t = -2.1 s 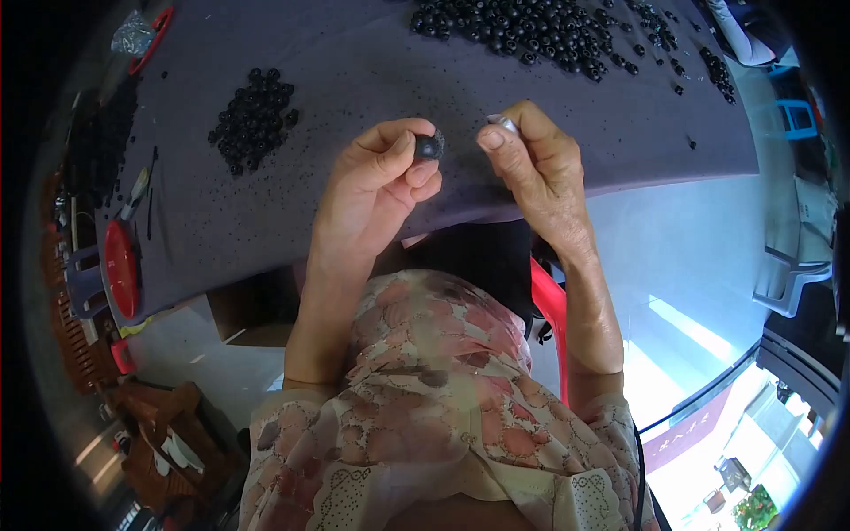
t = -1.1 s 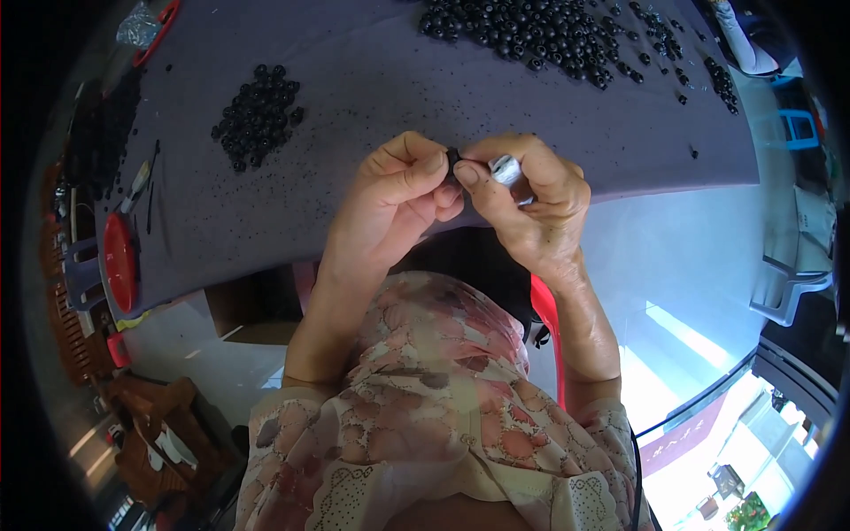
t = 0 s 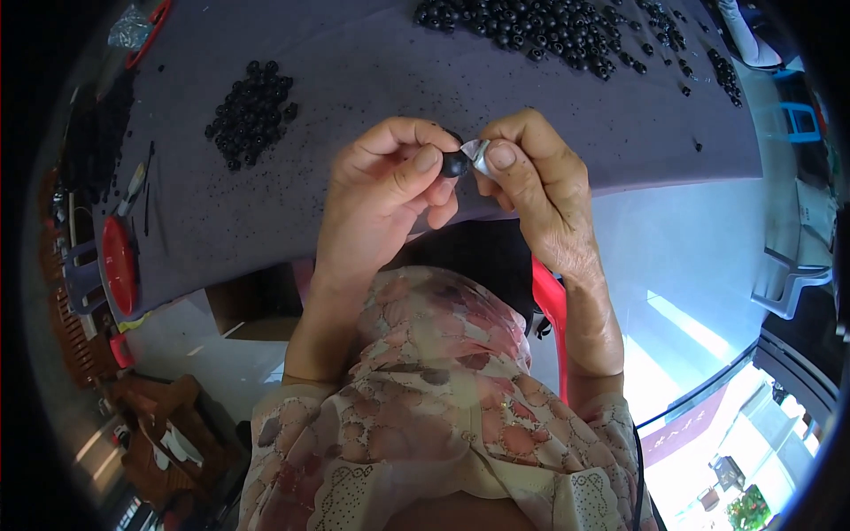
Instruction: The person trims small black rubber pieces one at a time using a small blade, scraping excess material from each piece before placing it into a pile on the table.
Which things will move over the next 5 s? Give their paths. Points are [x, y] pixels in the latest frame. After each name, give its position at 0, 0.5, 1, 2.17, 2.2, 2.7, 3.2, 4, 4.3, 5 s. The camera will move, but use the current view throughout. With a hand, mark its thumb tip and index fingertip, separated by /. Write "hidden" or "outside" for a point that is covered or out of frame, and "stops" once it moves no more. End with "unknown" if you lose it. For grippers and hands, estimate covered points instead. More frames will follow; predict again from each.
small blade with taped blue handle: [481, 157] [467, 162] [462, 163] [478, 157] [478, 157] [475, 161] [479, 165] [468, 176] [471, 167] [513, 163]
small black rubber piece: [453, 162] [450, 166] [439, 158] [446, 159] [446, 159] [446, 161] [447, 165] [439, 174] [441, 169] [444, 150]
left hand: [435, 150]/[452, 143] [434, 154]/[446, 146] [421, 148]/[437, 141] [423, 140]/[445, 139] [422, 140]/[445, 139] [426, 147]/[441, 147] [435, 156]/[447, 152] [432, 165]/[444, 164] [433, 156]/[447, 155] [422, 139]/[441, 132]
right hand: [496, 144]/[481, 153] [484, 152]/[478, 158] [456, 177]/[467, 169] [452, 187]/[477, 153] [452, 186]/[477, 152] [450, 191]/[472, 158] [460, 197]/[474, 162] [443, 211]/[461, 182] [448, 195]/[468, 168] [462, 170]/[481, 143]

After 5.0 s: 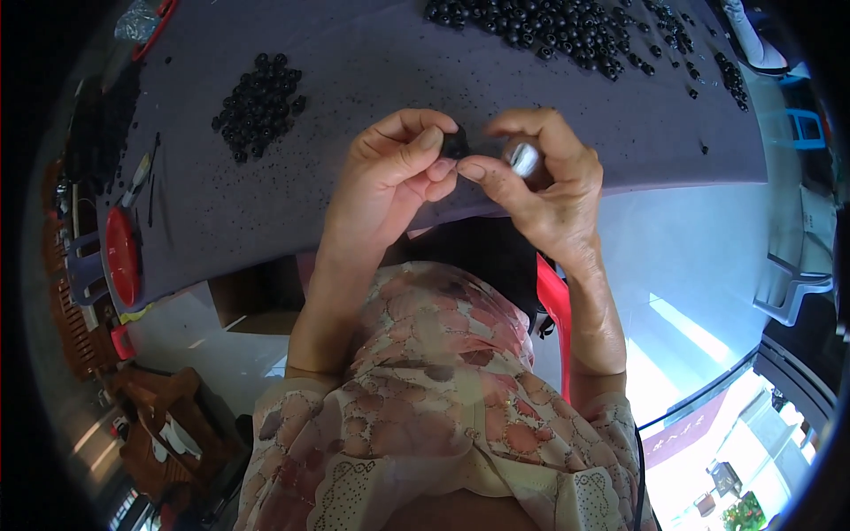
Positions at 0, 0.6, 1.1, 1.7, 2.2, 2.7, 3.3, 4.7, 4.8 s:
small blade with taped blue handle: [523, 158] [497, 195] [497, 218] [482, 149] [463, 159] [459, 154] [524, 165] [521, 163] [538, 157]
small black rubber piece: [454, 143] [453, 156] [461, 144] [459, 161] [453, 157] [450, 153] [472, 153] [478, 149] [485, 144]
left hand: [432, 131]/[451, 125] [431, 141]/[455, 131] [432, 146]/[449, 138] [432, 145]/[452, 141] [434, 143]/[450, 135] [431, 134]/[446, 131] [433, 148]/[453, 136] [454, 147]/[464, 130] [458, 143]/[467, 133]
right hand: [472, 163]/[491, 137] [473, 172]/[464, 147] [472, 178]/[473, 164] [500, 144]/[494, 143] [481, 156]/[481, 152] [483, 156]/[483, 148] [475, 168]/[480, 146] [475, 168]/[488, 141] [492, 158]/[500, 135]

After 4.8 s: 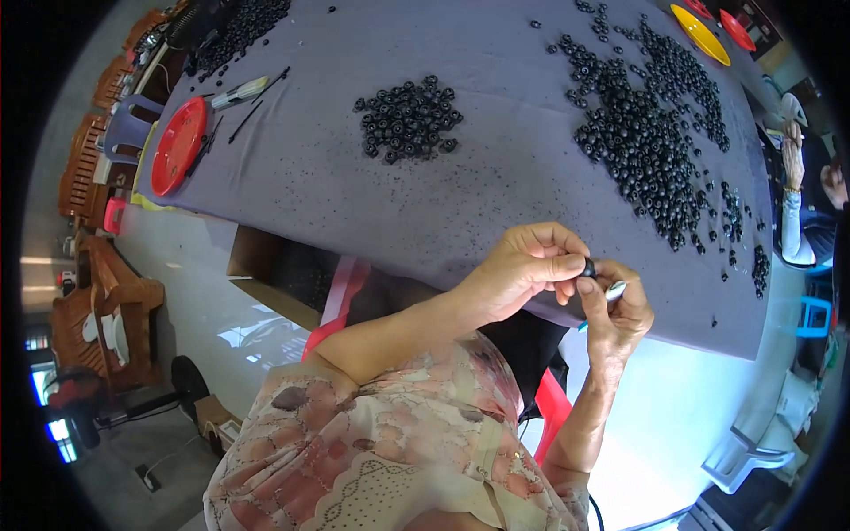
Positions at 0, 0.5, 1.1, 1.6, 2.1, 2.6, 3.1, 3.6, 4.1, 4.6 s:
small blade with taped blue handle: [614, 292] [619, 294] [618, 290] [598, 282] [599, 277] [638, 218] [625, 290] [639, 322] [610, 320] [601, 295]
small black rubber piece: [587, 268] [588, 271] [566, 241] [579, 250] hidden hidden hidden hidden hidden hidden
small black rubber piece: hidden hidden hidden hidden hidden hidden [602, 237] [602, 281] [586, 273] [588, 293]
left hand: [574, 260]/[582, 255] [577, 260]/[588, 255] [553, 241]/[565, 224] [568, 260]/[579, 235] [433, 134]/[440, 120] [407, 119]/[409, 104] [585, 242]/[596, 215] [591, 283]/[609, 257] [574, 262]/[590, 253] [577, 274]/[589, 276]
right hand: [583, 279]/[596, 266] [590, 282]/[599, 273] [594, 275]/[603, 268] [573, 271]/[578, 263] [578, 271]/[590, 255] [636, 219]/[645, 214] [606, 246]/[599, 228] [610, 294]/[616, 272] [627, 285]/[612, 267] [610, 301]/[606, 291]

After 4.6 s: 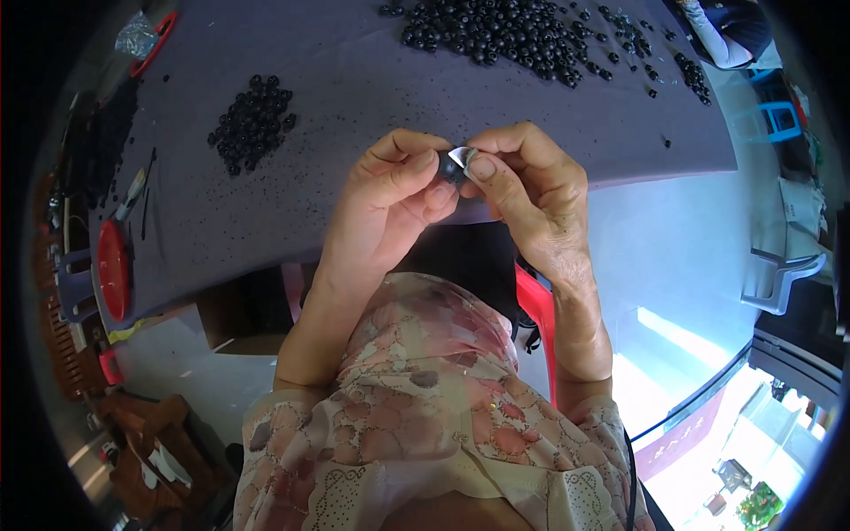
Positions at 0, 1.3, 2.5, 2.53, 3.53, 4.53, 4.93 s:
small blade with taped blue handle: [466, 161] [459, 168] [461, 166] [461, 166] [472, 158] [487, 164] [505, 172]
right hand: [480, 161]/[470, 153] [437, 180]/[457, 155] [439, 186]/[462, 159] [439, 185]/[461, 158] [448, 178]/[467, 154] [454, 170]/[460, 153] [464, 182]/[462, 161]

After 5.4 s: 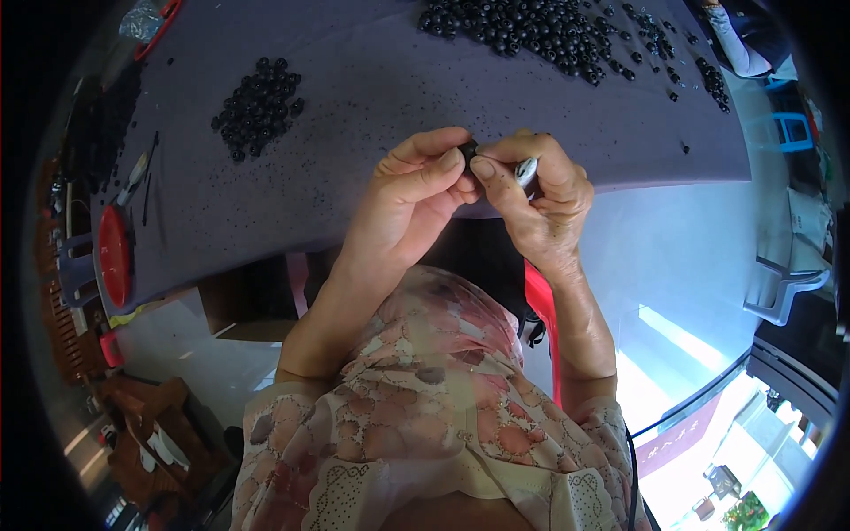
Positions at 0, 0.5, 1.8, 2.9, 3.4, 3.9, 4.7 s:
small blade with taped blue handle: [526, 173] [524, 167] [539, 71] [539, 160] [550, 182] [553, 168] [501, 141]
small black rubber piece: hidden hidden hidden [473, 135] [472, 159] [474, 148] [456, 152]
left hand: [448, 159]/[460, 133] [453, 157]/[459, 132] [280, 113]/[280, 99] [455, 141]/[467, 100] [458, 170]/[460, 125] [449, 163]/[459, 131] [431, 153]/[446, 132]
right hand: [484, 164]/[490, 160] [486, 168]/[482, 138] [521, 73]/[530, 69] [484, 145]/[478, 120] [489, 165]/[474, 140] [484, 165]/[484, 130] [505, 149]/[494, 144]

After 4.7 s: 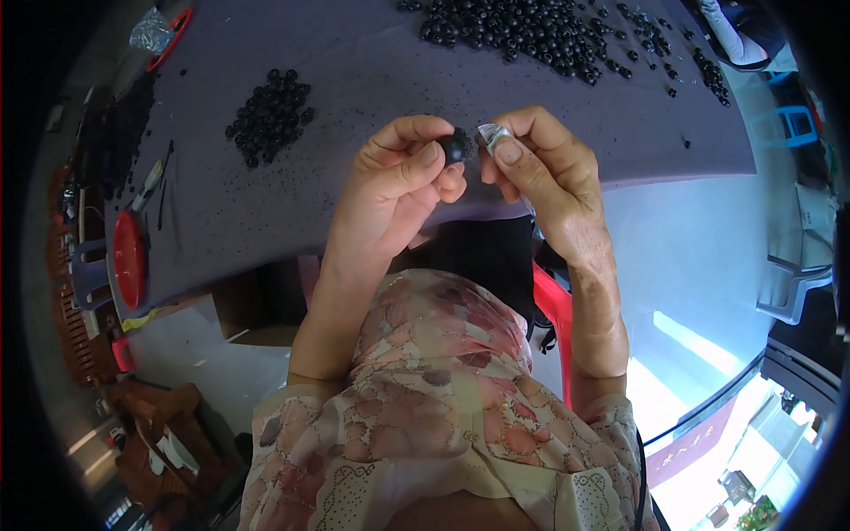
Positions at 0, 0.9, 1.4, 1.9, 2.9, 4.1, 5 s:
small blade with taped blue handle: [495, 137] [477, 145] [471, 146] [478, 150] [508, 171] [479, 143] [476, 147]
right hand: [499, 144]/[489, 140] [490, 151]/[489, 151] [483, 152]/[487, 152] [465, 162]/[482, 150] [466, 164]/[467, 137] [496, 138]/[497, 144] [461, 159]/[481, 155]

